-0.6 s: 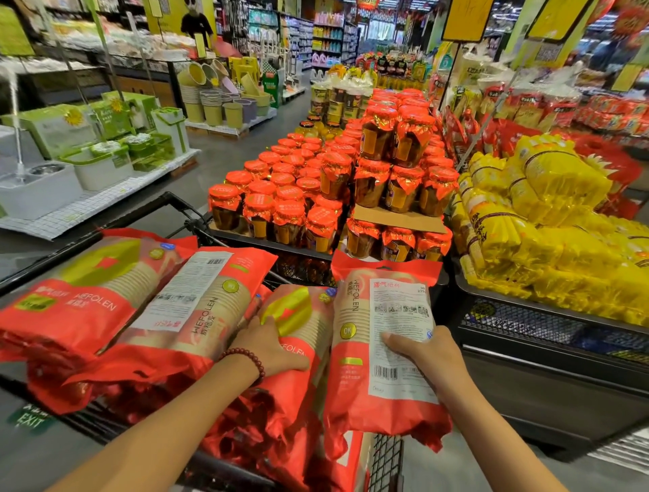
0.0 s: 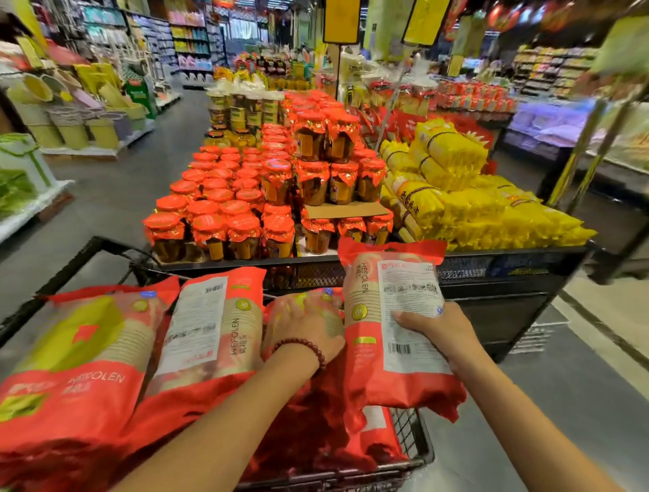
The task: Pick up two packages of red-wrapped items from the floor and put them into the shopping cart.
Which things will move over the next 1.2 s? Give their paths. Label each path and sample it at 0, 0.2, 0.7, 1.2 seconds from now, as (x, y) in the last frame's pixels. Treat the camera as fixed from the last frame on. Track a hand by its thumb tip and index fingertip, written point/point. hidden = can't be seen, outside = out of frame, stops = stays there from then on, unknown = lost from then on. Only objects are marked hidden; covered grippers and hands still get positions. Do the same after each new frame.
red package of paper cups with white label: (396, 327) (379, 319) (318, 333) (318, 334)
left hand: (338, 331)/(306, 289) (314, 292)/(287, 245) (238, 285)/(213, 246) (237, 279)/(217, 241)
right hand: (390, 321)/(400, 313) (371, 313)/(386, 308) (310, 319)/(342, 312) (305, 306)/(330, 305)

